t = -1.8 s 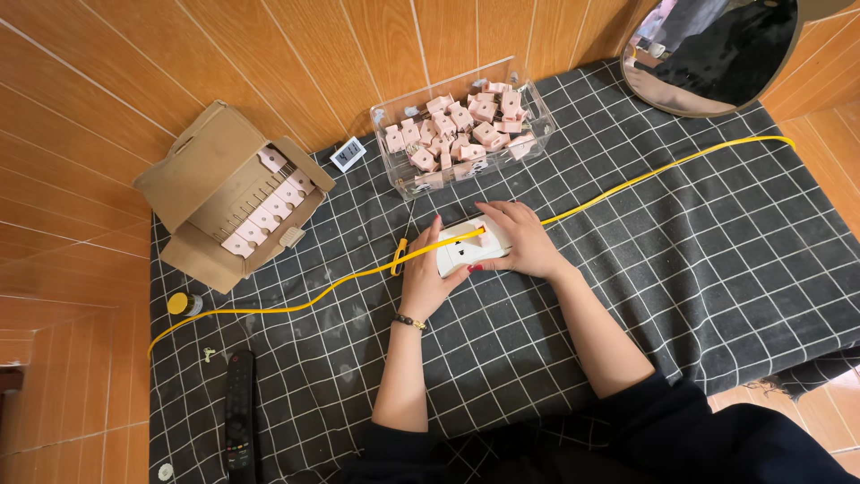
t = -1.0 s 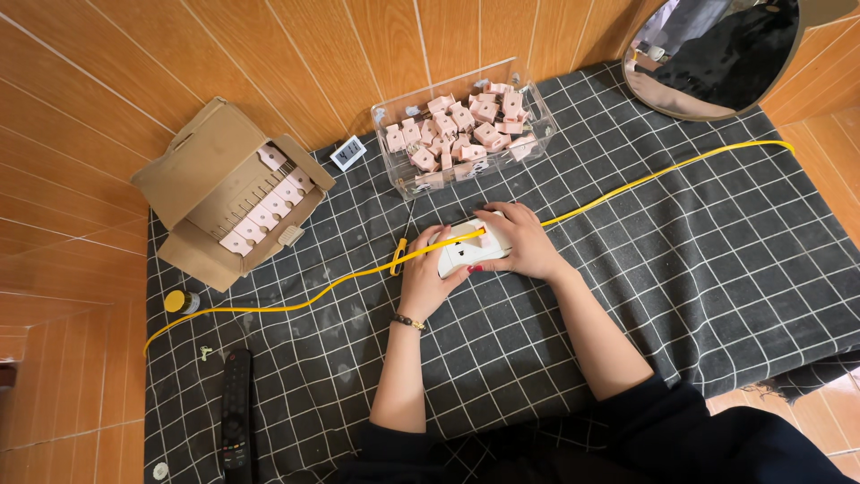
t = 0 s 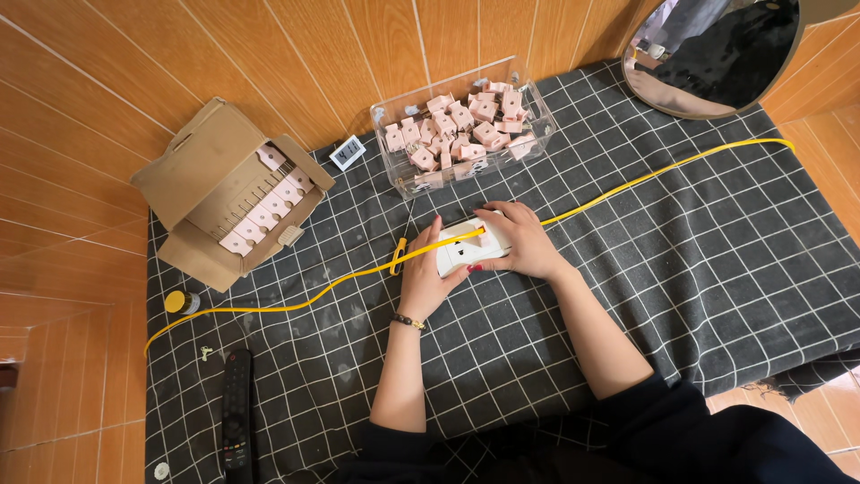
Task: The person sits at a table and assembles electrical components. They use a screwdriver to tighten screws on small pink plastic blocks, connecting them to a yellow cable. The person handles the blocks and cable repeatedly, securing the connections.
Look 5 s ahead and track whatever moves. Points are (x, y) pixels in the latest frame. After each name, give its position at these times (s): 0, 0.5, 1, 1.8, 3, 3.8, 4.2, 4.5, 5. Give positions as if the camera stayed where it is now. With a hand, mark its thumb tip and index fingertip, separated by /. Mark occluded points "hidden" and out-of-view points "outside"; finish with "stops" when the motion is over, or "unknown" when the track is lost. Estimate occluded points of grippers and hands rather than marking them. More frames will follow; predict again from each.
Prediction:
white power socket: (470, 246) (470, 246) (469, 247) (489, 212) (589, 177) stops
pink plug body: (478, 233) (478, 233) (478, 233) (457, 247) (471, 231) (478, 216) (478, 217) (476, 218) (484, 219)
yellow cable: (310, 301) (310, 301) (310, 301) (302, 321) (306, 300) stops
yellow and blue screwdriver: (402, 245) (402, 245) (402, 245) (402, 245) (402, 245) (421, 243) (427, 245) (431, 246) (434, 248)
left hand: (469, 264)/(441, 218) (469, 264)/(440, 217) (469, 266)/(446, 224) (460, 257)/(450, 241) (482, 259)/(494, 260) (417, 247)/(421, 233) (427, 249)/(429, 242) (433, 250)/(434, 244) (428, 253)/(438, 242)
right hand: (470, 272)/(474, 211) (471, 272)/(476, 211) (471, 272)/(476, 202) (484, 242)/(503, 189) (476, 211)/(469, 206) (486, 207)/(469, 190) (486, 210)/(469, 192) (483, 213)/(470, 194) (479, 217)/(480, 198)

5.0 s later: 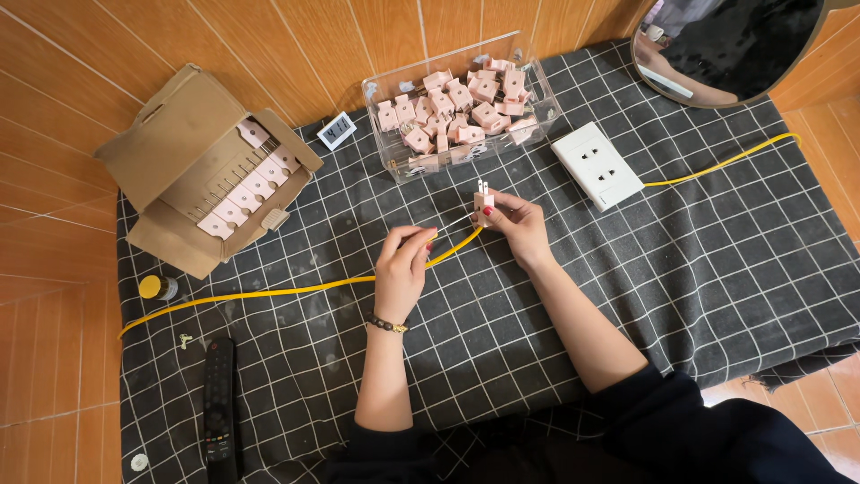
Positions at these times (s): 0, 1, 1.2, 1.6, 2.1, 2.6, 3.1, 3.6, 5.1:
left hand: (425, 242)/(436, 230) (428, 237)/(434, 221) (413, 225)/(423, 226) (420, 223)/(430, 226) (436, 235)/(433, 215) (430, 235)/(432, 212) (423, 219)/(432, 221) (432, 226)/(436, 227) (435, 230)/(439, 213)

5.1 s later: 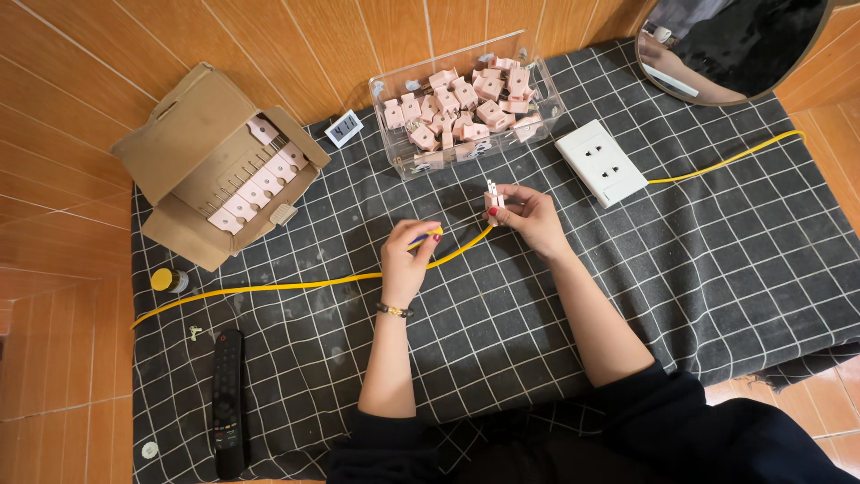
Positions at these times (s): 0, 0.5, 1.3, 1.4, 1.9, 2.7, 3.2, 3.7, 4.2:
pink plug body: (493, 204) (495, 205) (490, 212) (490, 211) (481, 198) (518, 205) (501, 204) (511, 193) (537, 188)
pink plug cover: hidden hidden (499, 202) (502, 201) (517, 191) (513, 185) stops
yellow and blue screwdriver: (434, 234) (435, 235) (452, 258) (451, 257) (446, 251) (470, 267) (454, 260) stops
left hand: (441, 225)/(444, 209) (444, 224)/(444, 213) (463, 258)/(461, 246) (461, 255)/(461, 242) (449, 251)/(448, 239) (473, 269)/(475, 257) (466, 261)/(465, 251) stops
right hand: (479, 206)/(484, 181) (477, 208)/(483, 182) (479, 203)/(478, 185) (484, 198)/(485, 181) (507, 195)/(521, 165) (486, 194)/(496, 200) (501, 200)/(484, 184) (507, 198)/(510, 182) (503, 202)/(498, 191)

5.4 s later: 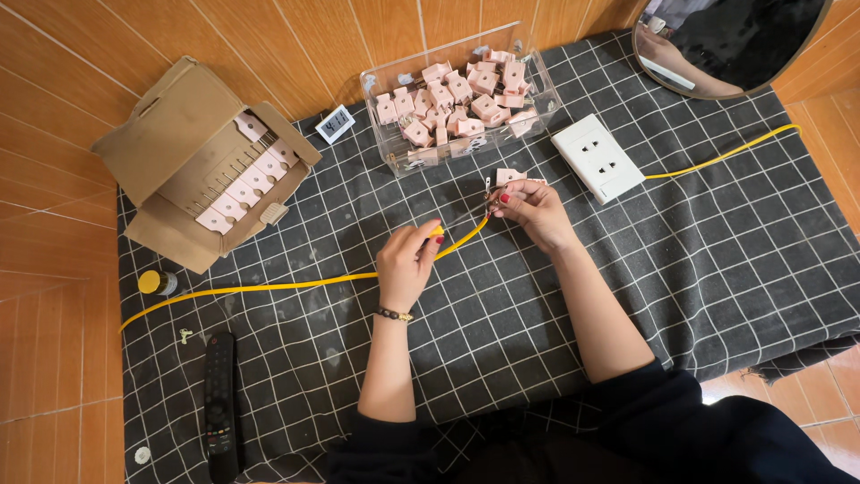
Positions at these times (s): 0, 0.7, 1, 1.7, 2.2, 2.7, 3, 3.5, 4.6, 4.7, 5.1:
yellow and blue screwdriver: (437, 231) (436, 235) (435, 235) (442, 241) (426, 260) (440, 273) (441, 273) (444, 274) stops
metal plug prong: (488, 188) (491, 196) (490, 198) (473, 206) (491, 183) (492, 181) (491, 181) (497, 198) (487, 193) stops
left hand: (440, 233)/(440, 220) (438, 237)/(442, 222) (426, 226)/(435, 222) (438, 227)/(445, 227) (464, 254)/(435, 255) (457, 240)/(454, 229) (457, 240)/(453, 230) (457, 243)/(454, 236) (461, 244)/(458, 236) (459, 248)/(458, 240) (459, 250)/(462, 242)
right hand: (498, 192)/(497, 188) (491, 197)/(490, 189) (491, 199)/(492, 191) (475, 209)/(474, 201) (496, 178)/(492, 172) (499, 178)/(497, 172) (499, 178)/(494, 176) (500, 189)/(504, 191) (499, 183)/(488, 181) (495, 184)/(483, 181) (501, 192)/(488, 184)

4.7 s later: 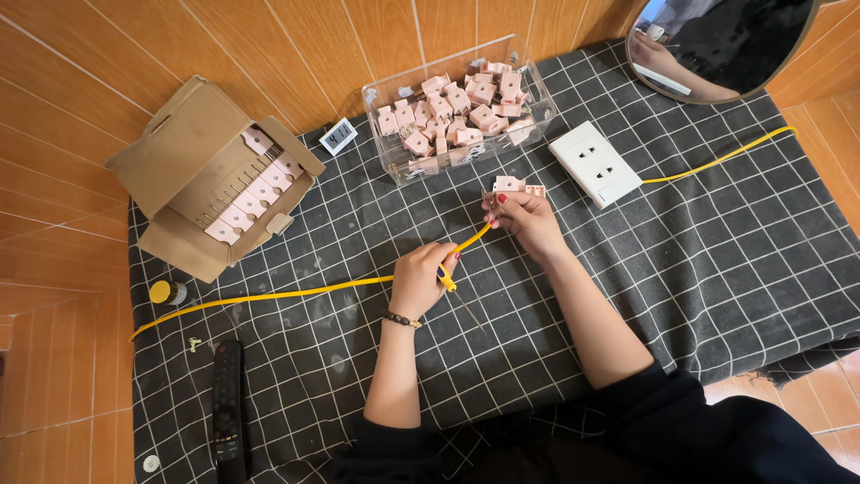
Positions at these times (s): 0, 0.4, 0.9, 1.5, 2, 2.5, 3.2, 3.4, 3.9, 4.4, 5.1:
yellow and blue screwdriver: (447, 281) (447, 283) (439, 275) (429, 245) (437, 240) (435, 242) (433, 245) (433, 242) (432, 246) (435, 246) (439, 252)
metal plug prong: (494, 206) (498, 208) (498, 209) (496, 211) (495, 211) (493, 211) (491, 219) (491, 220) (490, 220) (493, 214) (499, 239)
left hand: (460, 253)/(459, 245) (460, 256)/(463, 247) (444, 246)/(455, 224) (441, 245)/(419, 216) (432, 245)/(437, 232) (429, 241)/(437, 230) (424, 233)/(435, 237) (429, 236)/(437, 228) (422, 227)/(433, 228) (448, 241)/(439, 237) (444, 255)/(443, 243)
right hand: (494, 190)/(482, 187) (499, 198)/(487, 190) (500, 194)/(491, 195) (496, 194)/(487, 193) (494, 195)/(487, 194) (493, 195)/(487, 193) (481, 207)/(479, 208) (481, 206)/(479, 206) (481, 205)/(479, 204) (489, 197)/(485, 200) (496, 192)/(493, 200)

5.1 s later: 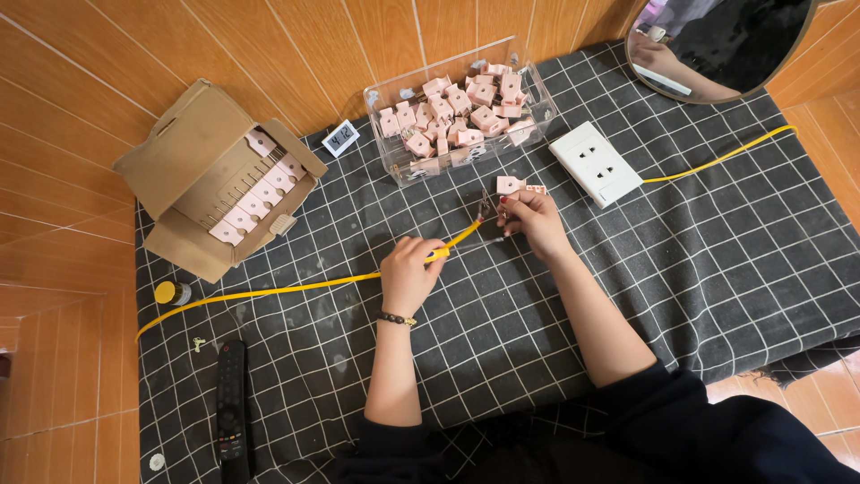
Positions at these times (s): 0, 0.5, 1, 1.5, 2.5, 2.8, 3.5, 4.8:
pink plug body: (535, 190) (535, 190) (535, 190) (535, 190) (531, 199) (526, 188) (502, 225) (546, 175)
metal plug prong: (500, 239) (474, 248) (476, 253) (475, 244) stops
left hand: (445, 255)/(445, 244) (460, 250)/(467, 229) (462, 247)/(467, 237) (460, 245)/(465, 239) (460, 247)/(464, 243) (459, 249)/(463, 243) (458, 242)/(462, 237) (455, 242)/(459, 235)
right hand: (497, 192)/(494, 200) (464, 232)/(463, 227) (459, 245)/(457, 238) (476, 218)/(478, 211) (514, 201)/(523, 179) (508, 188)/(528, 166) (484, 218)/(479, 218) (495, 204)/(489, 175)

